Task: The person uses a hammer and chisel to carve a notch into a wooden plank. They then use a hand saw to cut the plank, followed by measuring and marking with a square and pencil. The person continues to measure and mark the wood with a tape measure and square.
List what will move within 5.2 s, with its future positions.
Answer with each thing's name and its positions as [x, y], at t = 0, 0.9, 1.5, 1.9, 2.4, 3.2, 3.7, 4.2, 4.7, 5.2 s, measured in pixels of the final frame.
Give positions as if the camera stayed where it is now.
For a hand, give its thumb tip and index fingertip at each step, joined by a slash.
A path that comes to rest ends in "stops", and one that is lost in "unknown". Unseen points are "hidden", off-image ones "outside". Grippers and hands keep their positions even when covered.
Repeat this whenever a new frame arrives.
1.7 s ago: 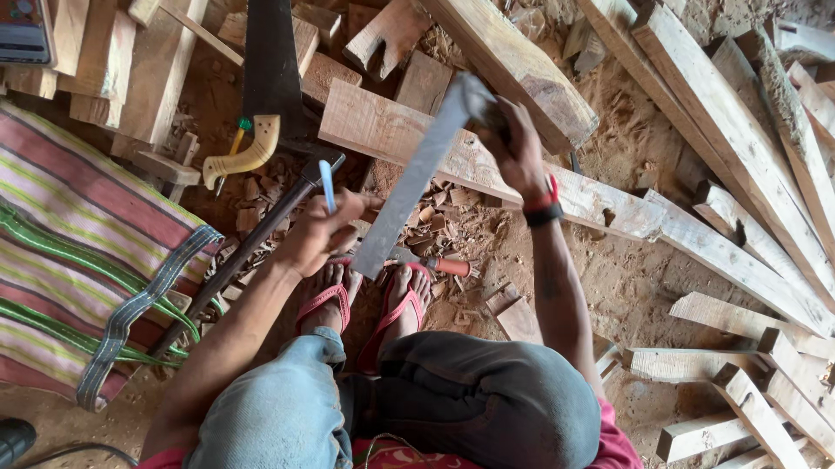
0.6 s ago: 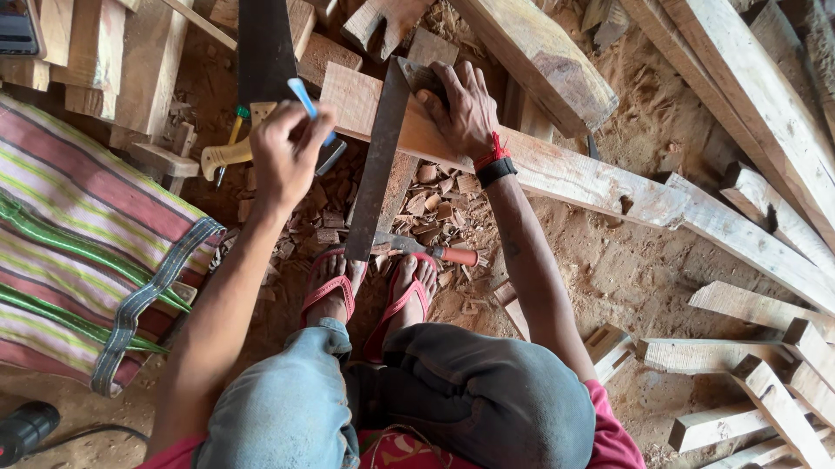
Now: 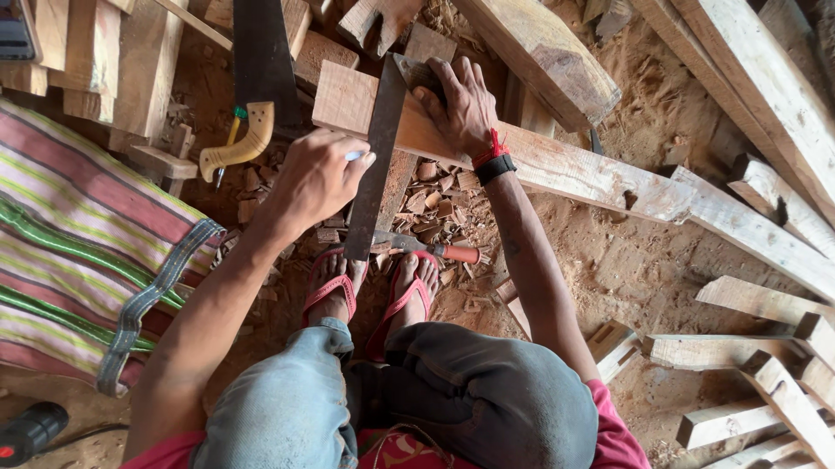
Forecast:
metal try square: [380, 141] [341, 135] [339, 133] [340, 130] [327, 96] [282, 95] [313, 125] [377, 173] [374, 174] [404, 169]
blue pen: [354, 155] [286, 101] [320, 90] [302, 169] [290, 163] [262, 187] [273, 208] [358, 229] [403, 209] [459, 214]
long wooden plank with knot hole: [506, 151] [506, 151] [506, 151] [506, 151] [476, 148] [374, 139] [297, 128] stops
left hand: [368, 146]/[366, 140] [298, 99]/[296, 79] [335, 88]/[329, 68] [329, 175]/[316, 159] [316, 183]/[305, 163] [298, 193]/[267, 177] [312, 222]/[293, 195] [370, 249]/[367, 217] [355, 154]/[351, 120] [391, 118]/[407, 94]
right hand: [418, 89]/[434, 60] [382, 79]/[395, 40] [383, 77]/[396, 44] [387, 85]/[392, 45] [471, 165]/[512, 110] [387, 174]/[395, 105] [338, 185]/[345, 142] [386, 210]/[369, 206] [399, 214]/[387, 208] [461, 214]/[459, 192]

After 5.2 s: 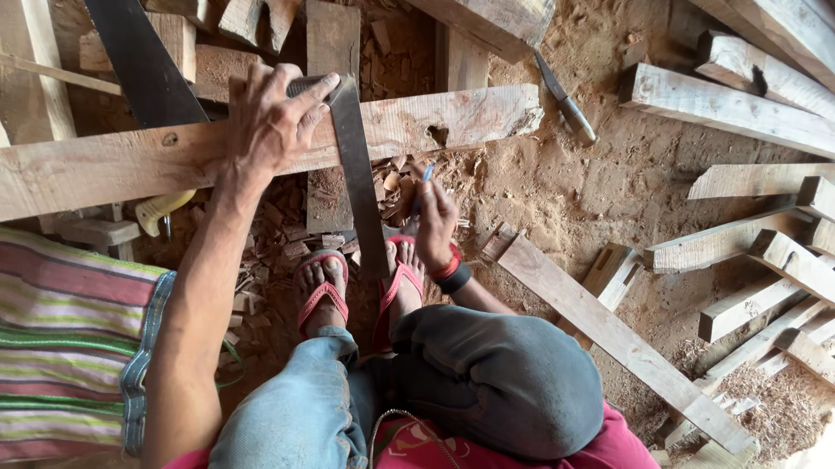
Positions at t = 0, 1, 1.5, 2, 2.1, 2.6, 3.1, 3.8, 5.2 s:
metal try square: [354, 156] [358, 155] [358, 156] [357, 156] [357, 157] [354, 161] [331, 151] [354, 131] [355, 128]
blue pen: [423, 186] [417, 121] [393, 138] [396, 143] [400, 162] [546, 131] [566, 70] [549, 36] [551, 39]
long wooden plank with knot hole: [222, 152] [222, 152] [222, 152] [222, 152] [222, 152] [222, 152] [273, 147] [196, 115] [207, 111]
left hand: [324, 108]/[330, 78] [323, 106]/[335, 77] [326, 107]/[337, 76] [325, 105]/[335, 75] [327, 104]/[336, 73] [331, 100]/[318, 65] [304, 105]/[276, 60] [342, 93]/[343, 40] [347, 89]/[354, 35]
right hand: [424, 186]/[417, 163] [394, 112]/[394, 99] [375, 132]/[371, 121] [379, 141]/[375, 131] [382, 156]/[376, 145] [515, 129]/[511, 127] [553, 70]/[533, 68] [540, 49]/[523, 61] [541, 47]/[522, 52]

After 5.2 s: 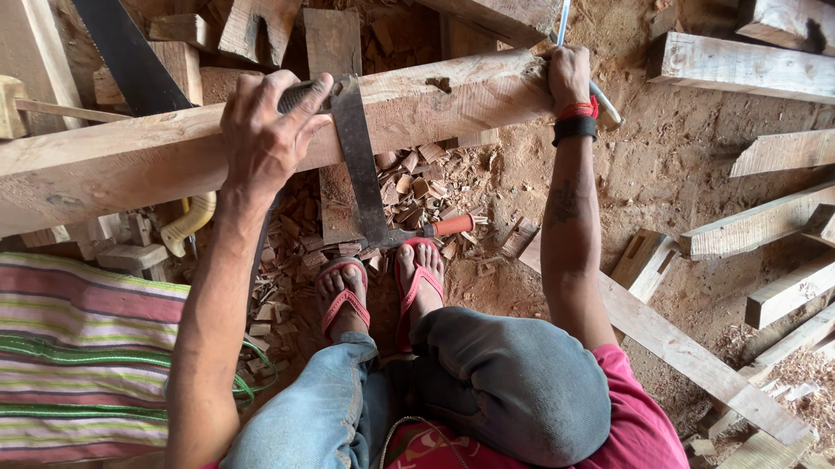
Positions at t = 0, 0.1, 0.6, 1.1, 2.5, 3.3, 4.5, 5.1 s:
metal try square: [356, 150] [358, 149] [358, 149] [358, 150] [56, 228] [94, 157] [375, 128] [374, 129]
blue pen: [564, 23] [571, 24] [512, 139] [396, 157] [571, 86] [602, 122] [562, 186] [569, 183]
long wooden plank with knot hole: [209, 151] [209, 152] [208, 150] [209, 149] [277, 172] [253, 162] [265, 162] [263, 168]
left hand: [345, 109]/[345, 58] [344, 130]/[349, 67] [336, 170]/[345, 72] [333, 172]/[339, 78] [12, 237]/outside [42, 216]/[40, 224] [361, 203]/[371, 176] [362, 205]/[370, 175]
right hand: [554, 33]/[533, 41] [564, 26]/[539, 35] [475, 93]/[474, 76] [378, 151]/[374, 126] [545, 78]/[532, 85] [597, 84]/[589, 75] [576, 158]/[570, 139] [588, 166]/[576, 140]

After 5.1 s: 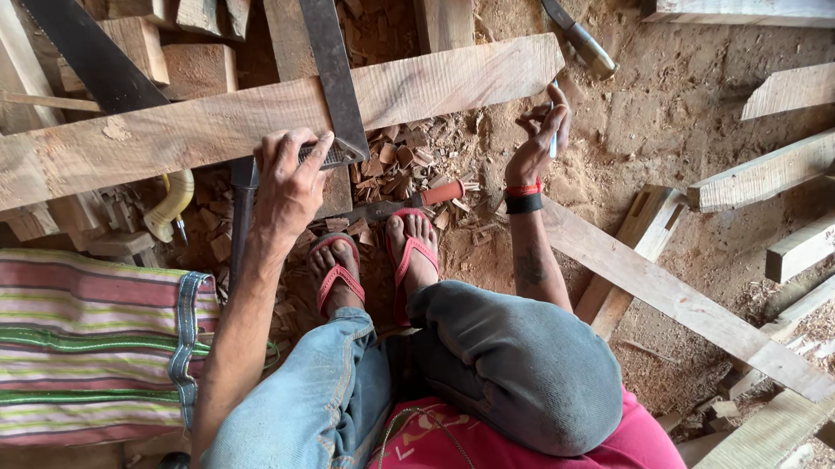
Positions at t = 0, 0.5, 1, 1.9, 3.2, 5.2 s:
metal try square: [335, 78] [339, 86] [339, 81] [336, 69] [181, 71] [347, 155]
blue pen: [553, 124] [544, 115] [396, 85] outside hidden hidden
long wooden plank with knot hole: [222, 126] [218, 127] [218, 127] [218, 127] [274, 76] [235, 60]
left hand: [333, 163]/[336, 128] [337, 169]/[337, 131] [331, 167]/[337, 130] [328, 156]/[331, 127] [260, 145]/[225, 123] [346, 236]/[352, 217]
right hand: [570, 101]/[557, 76] [554, 101]/[548, 76] [386, 79]/[382, 65] outside outside/[547, 5] outside

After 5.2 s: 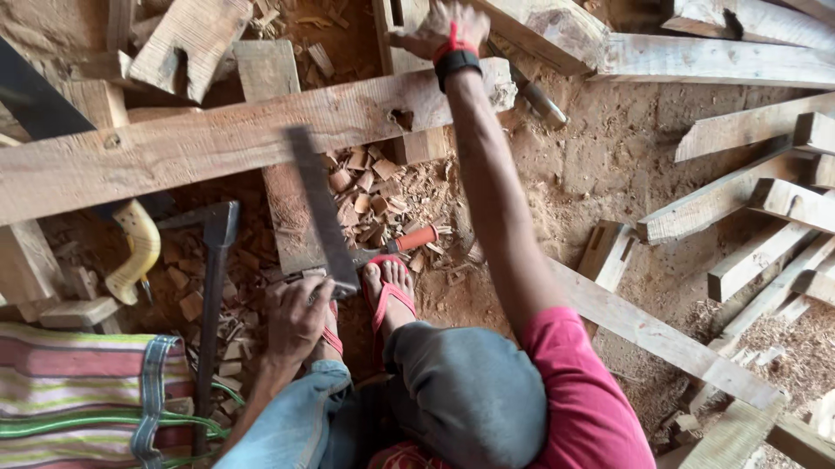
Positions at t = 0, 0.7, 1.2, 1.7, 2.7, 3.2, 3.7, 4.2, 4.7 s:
metal try square: [322, 215] [390, 266] stops
blue pen: hidden hidden hidden hidden [194, 205] [219, 187] [287, 115] [300, 119] [306, 118]
long wooden plank with knot hole: [215, 143] [215, 143] [218, 153] [183, 169] stops
short wooden block with mortise slot: [408, 46] [398, 49] [415, 56] [391, 39] [351, 153] [356, 144] [417, 98] [428, 98] [435, 95]
left hand: [324, 297]/[330, 280] [301, 184]/[323, 159] [269, 156]/[301, 104] [227, 149]/[220, 88] [105, 176]/[146, 183] [252, 176]/[237, 177] [311, 104]/[289, 73] [327, 106]/[301, 68] [338, 102]/[309, 63]
right hand: [391, 40]/outside [378, 59]/[414, 33] [382, 40]/[416, 5] [390, 91]/[416, 22] [359, 186]/[347, 156] [460, 92]/[470, 60] [528, 73]/[508, 54] [542, 67]/[519, 43] [548, 64]/[529, 45]

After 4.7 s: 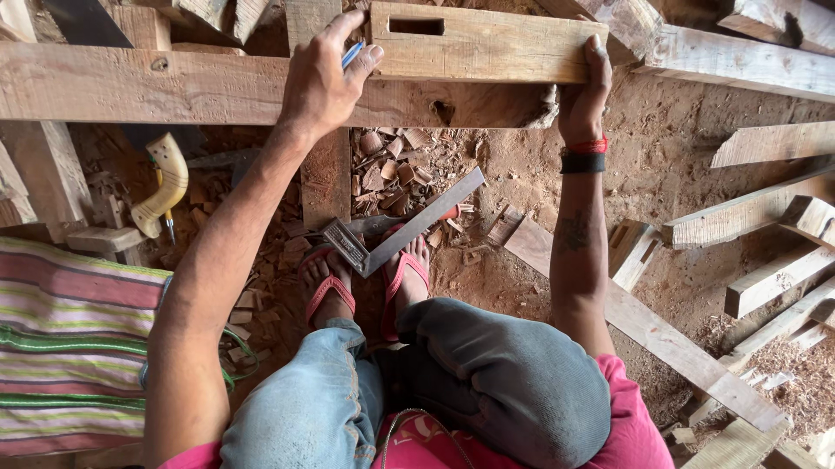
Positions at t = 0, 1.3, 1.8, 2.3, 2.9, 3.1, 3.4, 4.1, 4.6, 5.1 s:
blue pen: [352, 55] [315, 130] [319, 122] [316, 123] [314, 126] [342, 127] [358, 117] [354, 109] [353, 107] [361, 119]
left hand: [388, 39]/outside [357, 77]/[361, 68] [348, 67]/[352, 55] [348, 72]/[351, 57] [343, 74]/[349, 56] [366, 90]/[367, 78] [385, 87]/[381, 72] [384, 77]/[383, 62] [384, 80]/[383, 65] [399, 82]/[401, 74]
right hand: [604, 30]/[585, 11] [607, 27]/[587, 21] [614, 25]/[592, 11] [622, 25]/[593, 16] [619, 23]/[594, 16] stops

